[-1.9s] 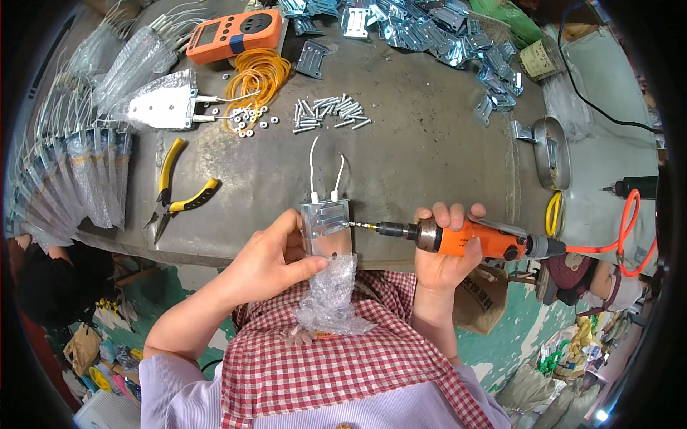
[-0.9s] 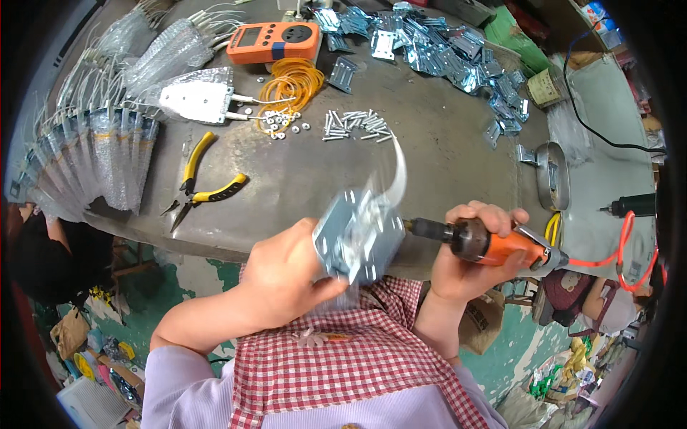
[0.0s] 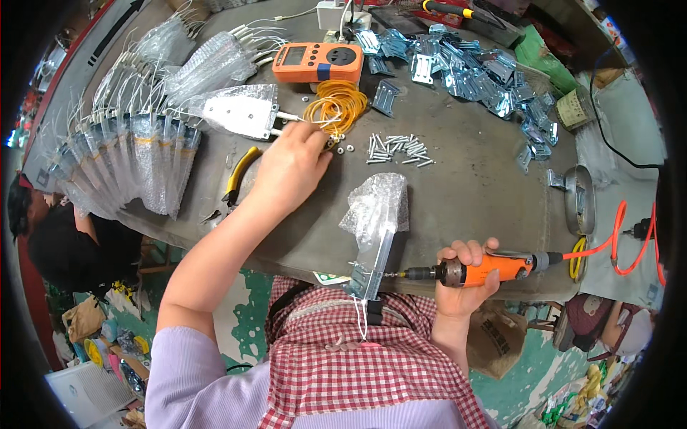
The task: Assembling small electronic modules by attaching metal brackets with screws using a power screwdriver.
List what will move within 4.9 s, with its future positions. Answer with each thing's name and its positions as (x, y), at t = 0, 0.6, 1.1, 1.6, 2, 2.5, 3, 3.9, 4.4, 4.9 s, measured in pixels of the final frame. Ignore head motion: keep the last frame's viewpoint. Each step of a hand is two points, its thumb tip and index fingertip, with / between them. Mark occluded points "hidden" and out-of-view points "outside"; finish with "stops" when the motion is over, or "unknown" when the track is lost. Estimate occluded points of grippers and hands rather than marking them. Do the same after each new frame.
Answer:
orange power screwdriver: (476, 270) (475, 269) (474, 271) (471, 277) (468, 280) (466, 278) (466, 279) (541, 225) (542, 207) (542, 207)
bubble-wrapped wired module: (378, 236) (378, 236) (378, 236) (372, 237) (372, 236) (371, 237) (370, 236) (347, 225) (391, 211) (410, 197)
yellow rubber band: hidden (325, 162) (311, 163) (297, 164) stops
small bunch of silver nuts: (331, 142) (340, 188) (341, 191) stops
left hand: (321, 155)/(324, 139) (317, 186)/(326, 170) (322, 196)/(329, 189) (343, 277)/(347, 265) (341, 275)/(345, 264) (358, 285)/(344, 267) (367, 292)/(339, 274) (338, 222)/(307, 167) (359, 228)/(354, 212) (389, 224)/(389, 188)
right hand: (497, 277)/(495, 242) (499, 277)/(494, 241) (496, 278)/(495, 243) (498, 283)/(495, 248) (493, 282)/(489, 254) (489, 280)/(485, 245) (487, 282)/(484, 259) (546, 219)/(543, 206) (378, 274)/(403, 221) (397, 273)/(440, 214)

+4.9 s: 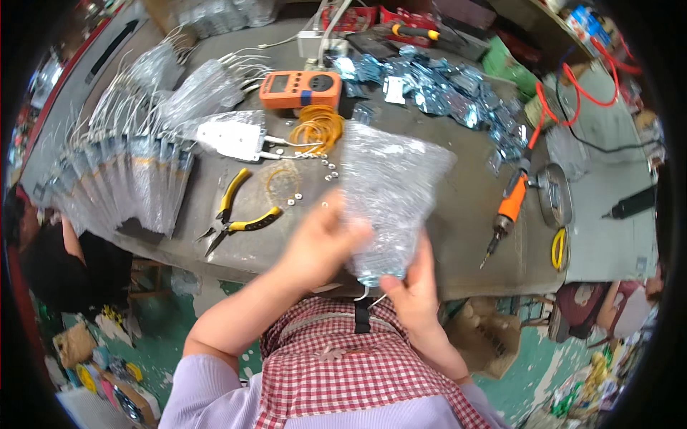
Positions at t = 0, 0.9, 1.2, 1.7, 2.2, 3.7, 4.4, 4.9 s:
bubble-wrapped wired module: (386, 206) (373, 214) (377, 210) (376, 211) (430, 178) (123, 175) (139, 147) (134, 175)
yellow rubber band: (281, 186) (317, 207) (332, 216) (354, 243) (380, 276) hidden hidden hidden
left hand: (369, 229)/(367, 200) (350, 237)/(355, 220) (325, 208)/(339, 199) (381, 328)/(339, 161) (333, 356)/(374, 335) (156, 152)/(126, 153) (160, 150)/(123, 134) (155, 188)/(121, 180)
right hand: (381, 274)/(415, 219) (401, 245)/(388, 215) (397, 244)/(371, 219) (400, 237)/(410, 212) (445, 222)/(429, 197) (349, 252)/(337, 228) stops

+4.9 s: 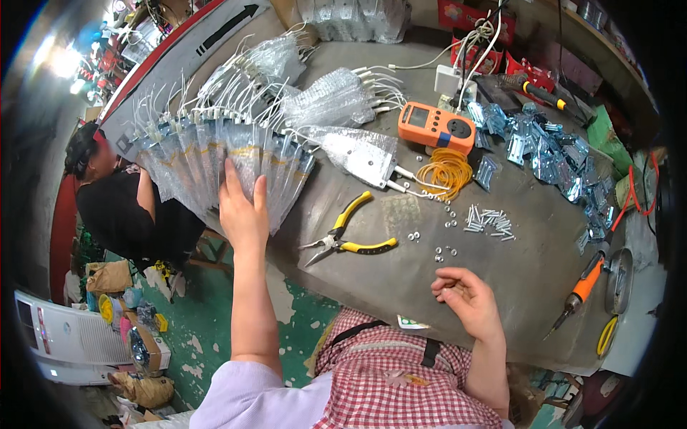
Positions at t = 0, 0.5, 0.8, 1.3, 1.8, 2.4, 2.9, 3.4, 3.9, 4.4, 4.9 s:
bubble-wrapped wired module: (360, 156) (362, 156) (353, 158) (392, 224) (464, 325) (425, 356) (419, 350) (418, 352) (426, 344) (428, 336) (425, 308)
slotted metal bracket: (487, 172) (487, 172) (487, 172) (516, 217) (530, 280) (497, 301) (499, 302) (499, 302) (484, 297) (446, 304) (436, 269)
left hand: (264, 180)/(227, 161) (353, 181)/(371, 146) (346, 176)/(379, 145) (402, 265)/(388, 182) (443, 349)/(458, 270) (442, 337)/(453, 337) (411, 315)/(445, 307) (418, 328)/(443, 314) (439, 321)/(448, 310) (434, 301)/(448, 318) (421, 267)/(442, 281)
right hand: (444, 293)/(439, 274) (440, 291)/(436, 274) (473, 248)/(471, 233) (527, 216)/(519, 208) (446, 333)/(458, 303) (505, 303)/(510, 300) (423, 364)/(433, 358) (466, 344)/(473, 335) (494, 292)/(498, 287) (463, 305)/(466, 295) (480, 277)/(478, 266)

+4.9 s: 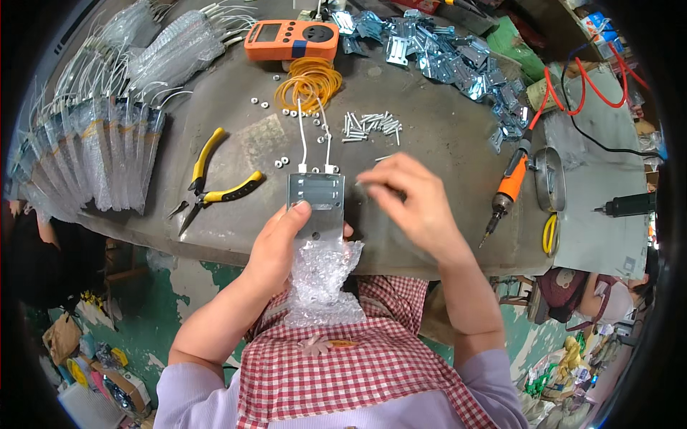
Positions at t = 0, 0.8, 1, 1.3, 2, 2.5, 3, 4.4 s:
orange power screwdriver: (512, 179) (512, 179) (512, 179) (512, 179) (512, 179) (512, 179) (512, 179) (514, 208)
bubble-wrapped wired module: (319, 245) (322, 259) (328, 253) (340, 259) (463, 171) (470, 174) (431, 258) (366, 271)
slotted metal bracket: (317, 194) (319, 208) (326, 201) (340, 203) hidden hidden hidden (378, 221)
slotted metal bracket: hidden hidden hidden hidden hidden hidden (381, 211) (364, 221)
handful of metal brackets: hidden hidden hidden hidden (373, 27) (390, 85) (383, 88) (383, 88)
silver screws: (363, 182) (385, 166) (352, 198) hidden hidden hidden hidden hidden
left hand: (298, 197)/(334, 207) (309, 221)/(328, 213) (317, 213)/(332, 200) (342, 239)/(337, 207) (382, 30)/(380, 2) (397, 60)/(403, 47) (372, 208)/(380, 184) (360, 236)/(352, 241)
right hand: (379, 193)/(372, 180) (392, 170)/(397, 160) (367, 208)/(367, 193) (352, 236)/(351, 218) (474, 175)/(473, 123) (480, 172)/(476, 120) (444, 264)/(442, 209) (502, 209)/(517, 193)

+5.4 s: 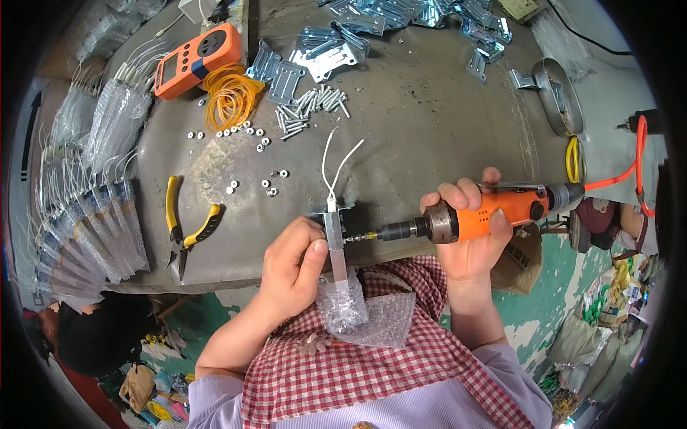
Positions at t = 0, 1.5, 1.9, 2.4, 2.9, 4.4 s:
orange power screwdriver: (478, 216) (471, 219) (463, 215) (457, 217) (454, 214) (510, 219)
bubble-wrapped wired module: (340, 273) (342, 274) (342, 272) (344, 274) (342, 275) (361, 244)
slotted metal bracket: (341, 220) (344, 220) (343, 221) (343, 225) (340, 227) (392, 255)
slotted metal bracket: (325, 225) (316, 227) (328, 225) (330, 228) (327, 230) (345, 283)
left hand: (324, 242)/(319, 248) (300, 250)/(300, 236) (315, 249)/(318, 236) (324, 251)/(324, 241) (345, 266)/(316, 246) (332, 274)/(322, 260)
right hand: (506, 220)/(494, 171) (505, 220)/(495, 171) (496, 212)/(486, 168) (488, 210)/(475, 175) (484, 211)/(473, 178) (562, 233)/(551, 173)

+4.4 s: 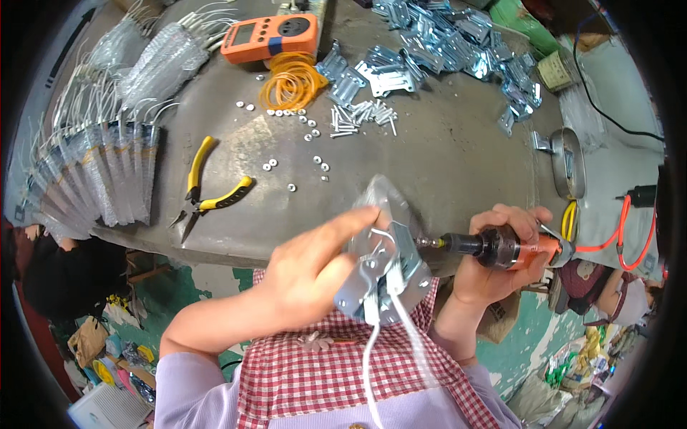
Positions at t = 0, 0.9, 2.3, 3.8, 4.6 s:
orange power screwdriver: (515, 248) (479, 244) (481, 246) (540, 182) (540, 182)
bubble-wrapped wired module: (384, 247) (370, 190) (372, 198) (373, 157) (421, 185)
slotted metal bracket: (408, 263) (370, 247) (373, 252) hidden hidden
slotted metal bracket: (360, 281) (357, 246) (357, 251) hidden hidden
left hand: (354, 268)/(349, 252) (298, 183)/(311, 170) (353, 239)/(346, 231) (353, 188)/(345, 164) (300, 116)/(293, 108)
right hand: (554, 267)/(552, 218) (502, 249)/(498, 213) (502, 249)/(496, 217) (365, 251)/(407, 187) (458, 223)/(468, 196)

